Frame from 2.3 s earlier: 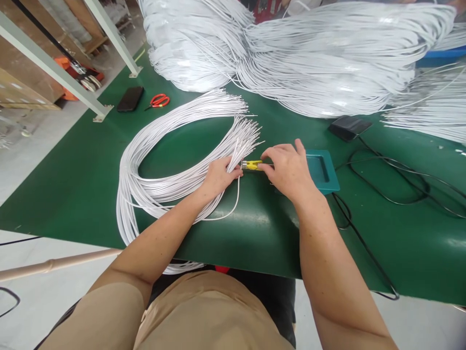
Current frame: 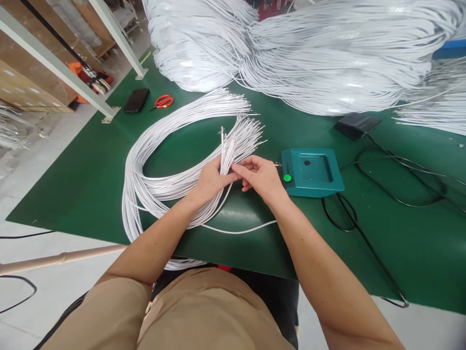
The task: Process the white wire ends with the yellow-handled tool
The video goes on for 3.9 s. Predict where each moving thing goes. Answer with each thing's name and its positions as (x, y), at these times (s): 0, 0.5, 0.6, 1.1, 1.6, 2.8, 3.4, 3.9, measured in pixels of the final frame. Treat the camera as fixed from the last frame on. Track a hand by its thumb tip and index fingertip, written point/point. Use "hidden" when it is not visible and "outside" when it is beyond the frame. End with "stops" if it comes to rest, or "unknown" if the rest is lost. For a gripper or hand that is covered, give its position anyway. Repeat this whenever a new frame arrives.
left hand: (242, 175)/(234, 169) (240, 171)/(230, 166) (240, 171)/(231, 166) (237, 174)/(231, 168) (236, 172)/(231, 168) (241, 169)/(241, 157) (241, 170)/(243, 159) (243, 170)/(245, 159)
right hand: (230, 165)/(238, 169) (238, 162)/(237, 166) (238, 163)/(236, 160) (237, 163)/(238, 162) (242, 167)/(243, 169) (260, 160)/(259, 162) (261, 161)/(254, 159) (253, 161)/(248, 165)

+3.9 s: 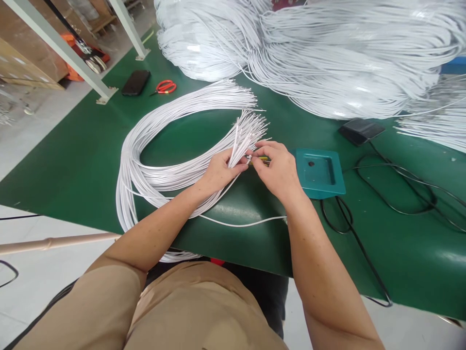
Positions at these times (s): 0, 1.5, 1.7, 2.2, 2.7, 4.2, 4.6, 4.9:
left hand: (248, 166)/(250, 155) (245, 164)/(248, 157) (246, 164)/(248, 158) (245, 166)/(246, 154) (242, 165)/(244, 155) (243, 157)/(243, 154) (249, 167)/(245, 165) (249, 164)/(242, 162)
right hand: (258, 157)/(253, 161) (252, 160)/(252, 164) (253, 159)/(253, 164) (260, 160)/(257, 161) (273, 162)/(265, 165) (229, 198)/(232, 207) (252, 152)/(254, 156) (247, 154)/(247, 159)

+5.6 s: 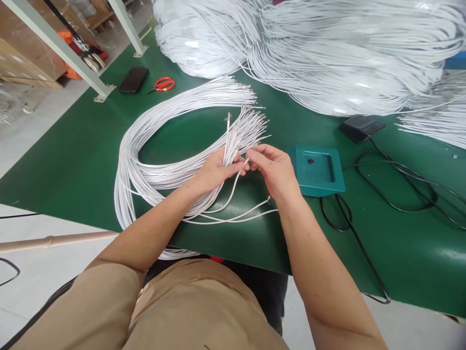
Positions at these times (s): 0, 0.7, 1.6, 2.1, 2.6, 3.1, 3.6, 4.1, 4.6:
left hand: (250, 164)/(241, 164) (243, 160)/(237, 159) (244, 161)/(236, 157) (245, 163)/(247, 149) (243, 163)/(246, 150) (244, 165)/(246, 154) (244, 159)/(242, 147) (245, 157)/(241, 151) (245, 162)/(236, 160)
right hand: (247, 151)/(249, 153) (254, 147)/(249, 147) (247, 154)/(244, 159) (264, 159)/(262, 157) (271, 159)/(263, 160) (276, 152)/(276, 146) (248, 160)/(247, 162) (234, 180)/(239, 190) (249, 151)/(247, 158)

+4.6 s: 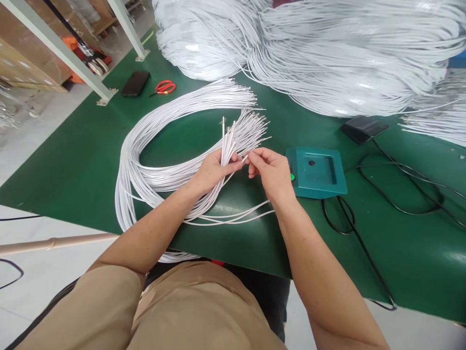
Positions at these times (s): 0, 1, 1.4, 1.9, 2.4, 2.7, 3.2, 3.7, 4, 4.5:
left hand: (244, 164)/(236, 162) (242, 161)/(230, 162) (243, 162)/(233, 161) (246, 164)/(250, 152) (245, 165)/(247, 152) (242, 164)/(245, 154) (242, 167)/(246, 156) (243, 162)/(243, 157) (243, 158)/(242, 153) (248, 168)/(236, 166)
right hand: (248, 153)/(247, 160) (246, 155)/(248, 158) (249, 151)/(246, 149) (250, 156)/(246, 163) (270, 160)/(264, 163) (272, 159)/(264, 163) (284, 152)/(283, 148) (229, 177)/(228, 180) (226, 191)/(228, 198) (243, 154)/(250, 161)

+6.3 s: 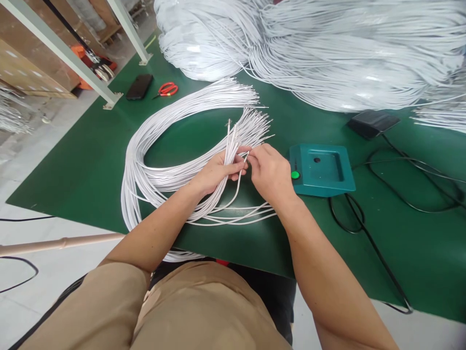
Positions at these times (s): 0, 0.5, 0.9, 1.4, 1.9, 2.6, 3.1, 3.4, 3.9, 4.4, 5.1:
left hand: (248, 164)/(251, 151) (246, 164)/(248, 149) (246, 166)/(249, 153) (245, 163)/(247, 152) (243, 162)/(246, 152) (248, 166)/(241, 162) (246, 165)/(238, 161) (246, 163)/(237, 159) (245, 164)/(238, 161) (244, 162)/(236, 160) (247, 166)/(241, 155)
right hand: (252, 156)/(247, 162) (271, 158)/(266, 162) (273, 158)/(267, 161) (282, 149)/(283, 144) (230, 194)/(232, 202) (246, 152)/(249, 159) (246, 153)/(248, 158) (247, 152)/(247, 157) (248, 152)/(248, 152) (255, 144)/(245, 152) (246, 156)/(242, 161)

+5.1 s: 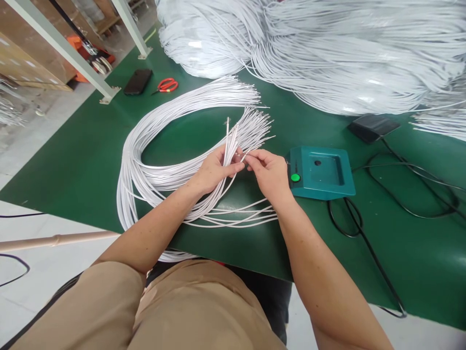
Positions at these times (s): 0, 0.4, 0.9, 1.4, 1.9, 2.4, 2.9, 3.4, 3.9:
left hand: (248, 167)/(241, 155) (246, 168)/(243, 154) (246, 166)/(248, 150) (247, 165)/(251, 150) (247, 166)/(248, 153) (247, 167)/(249, 156) (246, 162)/(243, 156) (250, 170)/(246, 160) (251, 166)/(238, 161)
right hand: (247, 157)/(243, 161) (250, 160)/(251, 166) (248, 156)/(246, 166) (267, 155)/(266, 155) (274, 159)/(266, 160) (290, 151)/(289, 143) (226, 182)/(225, 186) (253, 156)/(253, 160) (243, 157)/(249, 160)

